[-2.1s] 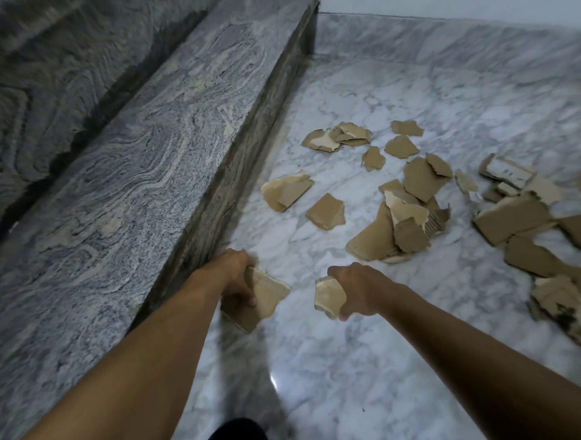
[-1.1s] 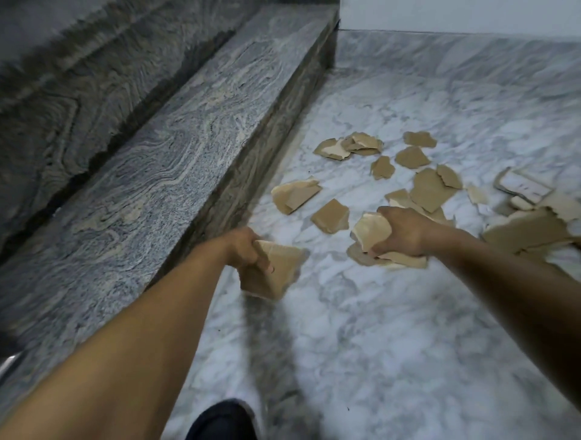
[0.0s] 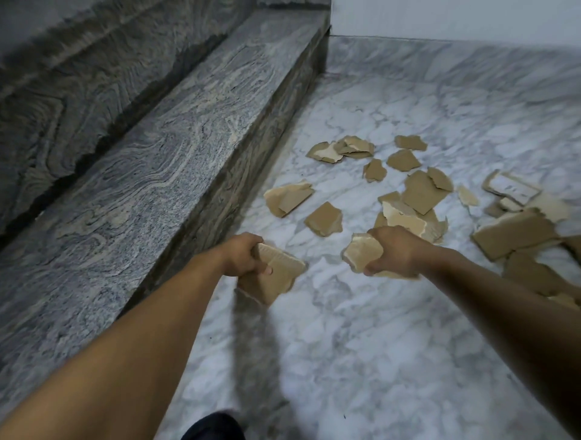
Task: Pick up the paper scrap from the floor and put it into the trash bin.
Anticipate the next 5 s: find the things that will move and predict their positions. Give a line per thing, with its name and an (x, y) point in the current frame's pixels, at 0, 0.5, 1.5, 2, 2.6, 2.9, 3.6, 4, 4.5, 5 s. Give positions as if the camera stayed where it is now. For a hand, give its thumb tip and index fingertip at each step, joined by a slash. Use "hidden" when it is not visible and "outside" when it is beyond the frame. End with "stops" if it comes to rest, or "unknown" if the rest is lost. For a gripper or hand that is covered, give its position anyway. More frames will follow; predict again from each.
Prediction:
bunch of brown cardboard scraps: (271, 275) (334, 248) (311, 220) (321, 225) (392, 274) (396, 276) (459, 204) outside hidden hidden
bunch of pale cardboard scraps: (361, 252) (368, 260) (409, 213) (428, 240) (498, 243) (517, 238) hidden hidden hidden hidden
left hand: (270, 274)/(264, 257) (340, 237)/(329, 221) (319, 211)/(297, 201) (324, 215)/(306, 198) (403, 268)/(403, 235) (403, 269)/(396, 237) (446, 194)/(458, 190) outside unknown
right hand: (363, 272)/(365, 243) (379, 272)/(365, 241) (399, 232)/(410, 222) (407, 231)/(453, 221) (476, 229)/(494, 222) (504, 222)/(526, 215) (485, 191)/(476, 198) outside unknown

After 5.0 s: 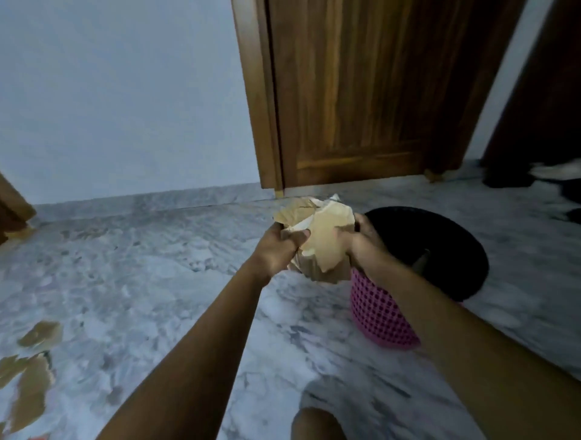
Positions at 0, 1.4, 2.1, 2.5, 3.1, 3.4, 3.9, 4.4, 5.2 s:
left hand: (308, 232)/(302, 221) outside outside outside unknown
right hand: (337, 230)/(340, 218) outside outside outside outside outside outside outside outside

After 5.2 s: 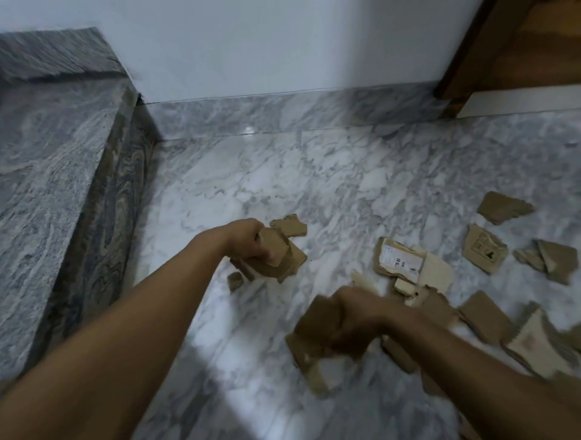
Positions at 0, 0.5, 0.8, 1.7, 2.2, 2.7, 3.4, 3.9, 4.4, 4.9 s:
stack of torn cardboard scraps: (271, 256) (301, 257) (300, 259) (259, 283) (214, 279) (223, 324) (355, 259) (395, 269) (410, 266) (429, 289)
stack of large brown cardboard scraps: (324, 327) (305, 375) (304, 377) (349, 293) (344, 292) (342, 292) (460, 267) (543, 242) (576, 251) (521, 323)
left hand: (274, 256)/(258, 245) (303, 273)/(297, 226) (307, 274)/(300, 254) (259, 272)/(261, 278) (229, 277)/(220, 265) (226, 316)/(220, 324) (374, 271)/(358, 262) (399, 261)/(395, 253) (436, 282)/(415, 254) (447, 308)/(441, 255)
right hand: (329, 349)/(329, 332) (310, 334)/(310, 312) (313, 348)/(311, 337) (346, 312)/(372, 276) (350, 305)/(361, 283) (350, 304)/(359, 284) (458, 283)/(466, 257) (541, 254)/(536, 229) (574, 264)/(574, 240) (517, 329)/outside

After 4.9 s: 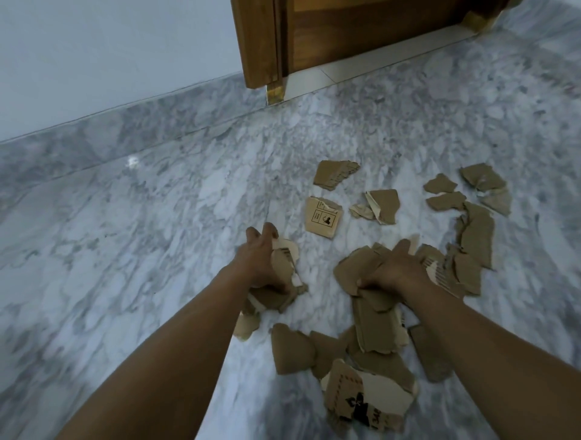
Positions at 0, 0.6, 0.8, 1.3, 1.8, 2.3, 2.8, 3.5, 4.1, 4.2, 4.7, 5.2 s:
stack of torn cardboard scraps: (275, 277) (209, 258) (177, 287) (188, 366) (227, 363) (236, 367) (236, 361) (225, 362) (329, 377) (394, 426) hidden hidden
stack of large brown cardboard scraps: (365, 275) (323, 275) (293, 342) (275, 360) (364, 377) (311, 393) (309, 391) (311, 389) (412, 427) outside hidden hidden
left hand: (290, 290)/(277, 240) (226, 248)/(197, 224) (189, 280)/(169, 252) (209, 369)/(214, 314) (237, 364)/(258, 321) (244, 365)/(273, 318) (245, 369)/(273, 308) (246, 358)/(249, 318) (366, 348)/(354, 306) (437, 391)/(421, 346) unknown
right hand: (355, 284)/(402, 238) (316, 286)/(319, 268) (280, 348)/(280, 318) (265, 386)/(284, 340) (336, 384)/(363, 357) (312, 400)/(323, 374) (308, 410)/(323, 361) (306, 408)/(322, 345) (414, 385)/(390, 370) outside/(470, 409) unknown

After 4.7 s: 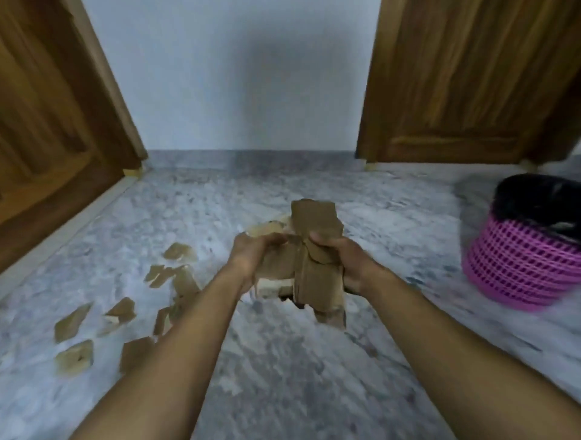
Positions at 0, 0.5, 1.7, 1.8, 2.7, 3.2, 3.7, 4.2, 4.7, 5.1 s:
stack of torn cardboard scraps: (277, 260) outside outside outside hidden hidden hidden hidden hidden hidden
stack of large brown cardboard scraps: (319, 259) outside hidden hidden hidden hidden hidden hidden hidden hidden
bunch of small brown cardboard scraps: outside outside outside outside outside outside (152, 427) (165, 393) (144, 363) (161, 347)
cardboard scraps with red printed piece: (213, 330) (213, 330) (213, 330) (213, 330) (213, 330) (208, 356) (193, 341) (218, 341) (216, 314) (195, 331)
left hand: (291, 237)/(287, 235) outside/(578, 131) (465, 158)/(450, 157) (398, 168)/(385, 168) outside/(139, 410) outside (155, 427)/(145, 427) (174, 395)/(152, 381) (148, 355)/(136, 357) (162, 349)/(160, 332)
right hand: (310, 237)/(303, 240) outside (495, 167)/(491, 168) (434, 174)/(429, 177) (179, 373)/(165, 351) (199, 357)/(186, 337) (187, 355)/(185, 331) (200, 344)/(212, 310) (198, 317)/(204, 307) (184, 326)/(188, 294)

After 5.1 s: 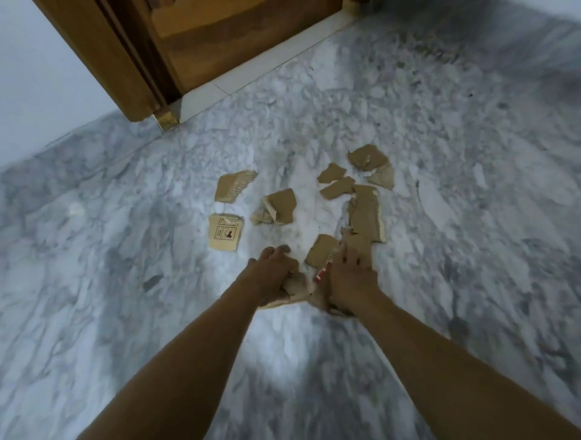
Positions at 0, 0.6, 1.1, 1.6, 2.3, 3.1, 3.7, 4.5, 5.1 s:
bunch of small brown cardboard scraps: (287, 288) (228, 262) (230, 246) (253, 223) (285, 225) (241, 198) (248, 200) (346, 190) (347, 192)
cardboard scraps with red printed piece: (329, 290) (306, 280) (309, 274) (314, 248) (346, 267) (355, 220) (353, 225) (383, 153) (370, 170)
left hand: (288, 296)/(294, 271) (235, 265)/(232, 246) (233, 254)/(234, 221) (260, 227)/(243, 224) (292, 228)/(269, 200) (250, 202)/(228, 176) (256, 201)/(238, 184) (352, 203)/(340, 160) (352, 200)/(338, 177)
right hand: (324, 286)/(345, 244) (295, 297)/(305, 280) (304, 270)/(310, 232) (305, 255)/(315, 232) (331, 276)/(342, 244) (336, 218)/(373, 189) (332, 224)/(360, 211) (383, 170)/(374, 144) (376, 187)/(364, 151)

